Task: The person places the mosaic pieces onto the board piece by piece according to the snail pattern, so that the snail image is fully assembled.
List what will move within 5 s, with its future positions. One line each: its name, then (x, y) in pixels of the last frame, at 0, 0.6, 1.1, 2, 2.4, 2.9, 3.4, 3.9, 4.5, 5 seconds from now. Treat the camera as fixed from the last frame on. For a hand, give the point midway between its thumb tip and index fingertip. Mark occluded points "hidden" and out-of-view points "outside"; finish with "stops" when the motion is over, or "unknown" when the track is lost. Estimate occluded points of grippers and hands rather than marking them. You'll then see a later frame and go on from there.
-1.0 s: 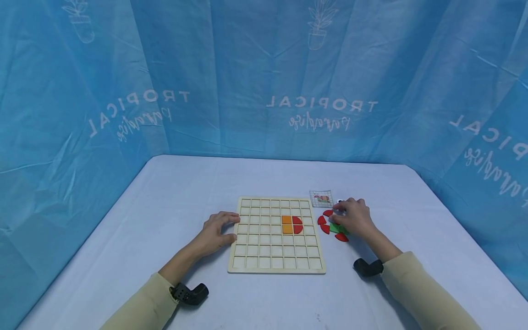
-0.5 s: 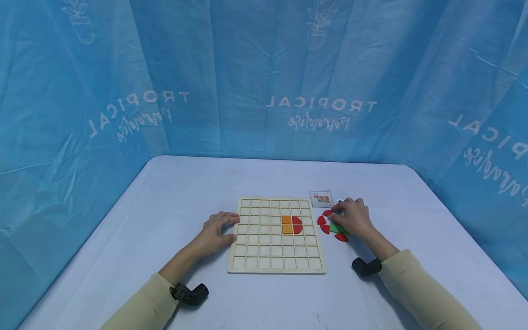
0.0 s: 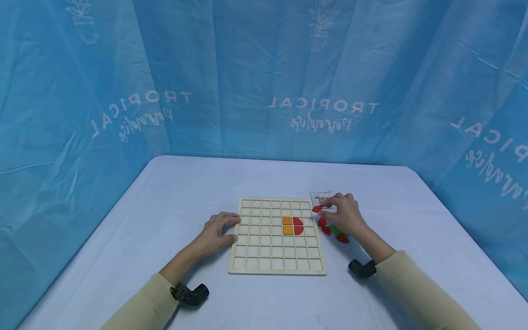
red quarter-circle mosaic piece: (317, 209) (284, 209) (276, 212) (277, 220) stops
right hand: (314, 210) (281, 210) (272, 212) (272, 220) (273, 221) (271, 221) (272, 218) (296, 208) (319, 222) (321, 229)

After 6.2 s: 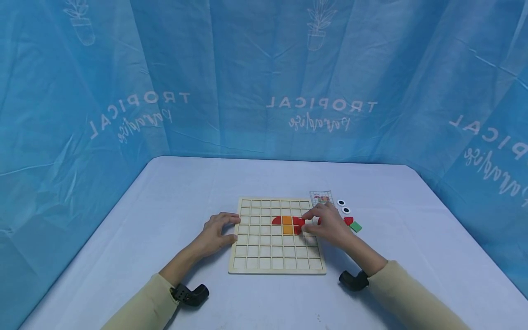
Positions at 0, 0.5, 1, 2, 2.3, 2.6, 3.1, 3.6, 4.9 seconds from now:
red quarter-circle mosaic piece: (300, 222) (281, 224) (277, 226) stops
right hand: (295, 223) (276, 226) (272, 227) (273, 225) (285, 219) (301, 217) (330, 220) (349, 224) (348, 220)

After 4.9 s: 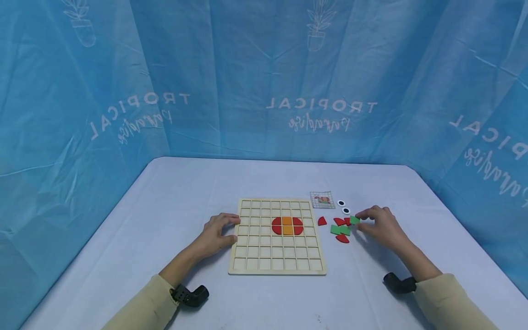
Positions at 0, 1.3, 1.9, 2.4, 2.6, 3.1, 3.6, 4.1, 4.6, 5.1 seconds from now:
green square mosaic piece: (355, 220) (290, 235) (288, 239) stops
right hand: (348, 221) (285, 235) (283, 239) (283, 239) (285, 236) (318, 220) (328, 222) (336, 219) (332, 220) (329, 219)

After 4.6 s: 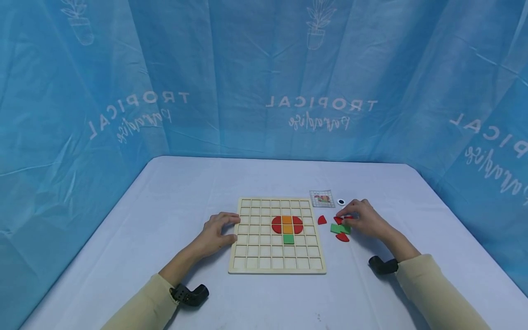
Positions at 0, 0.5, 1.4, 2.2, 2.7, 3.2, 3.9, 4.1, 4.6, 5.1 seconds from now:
red quarter-circle mosaic piece: (338, 220) (336, 218) (333, 215) (304, 237) (299, 238) stops
right hand: (332, 219) (329, 218) (323, 216) (295, 237) (291, 238) (290, 240) (315, 224) (320, 224) (325, 227) (327, 228)

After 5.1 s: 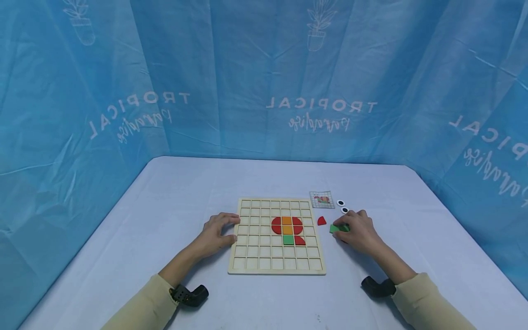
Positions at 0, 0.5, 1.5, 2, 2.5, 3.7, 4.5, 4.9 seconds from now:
green square mosaic piece: (334, 229) (324, 225) (277, 236) stops
right hand: (327, 228) (316, 225) (270, 236) (269, 240) (270, 238) (339, 235) (341, 240) (338, 242)

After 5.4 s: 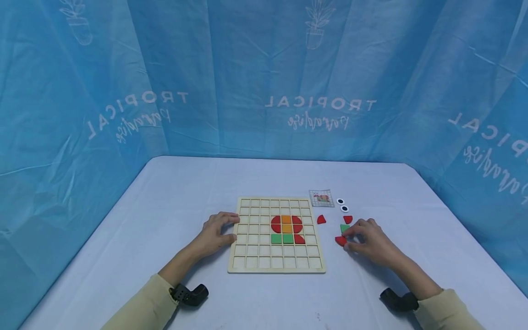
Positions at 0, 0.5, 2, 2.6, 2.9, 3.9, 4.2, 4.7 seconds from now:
red quarter-circle mosaic piece: (341, 241) (300, 237) (265, 237) stops
green square mosaic piece: (345, 228) (345, 228) (345, 228) (345, 228) (345, 228) (345, 228) (345, 228) (314, 220)
right hand: (336, 240) (295, 238) (262, 237) (308, 227) (324, 227) (337, 228) (336, 228) (306, 221)

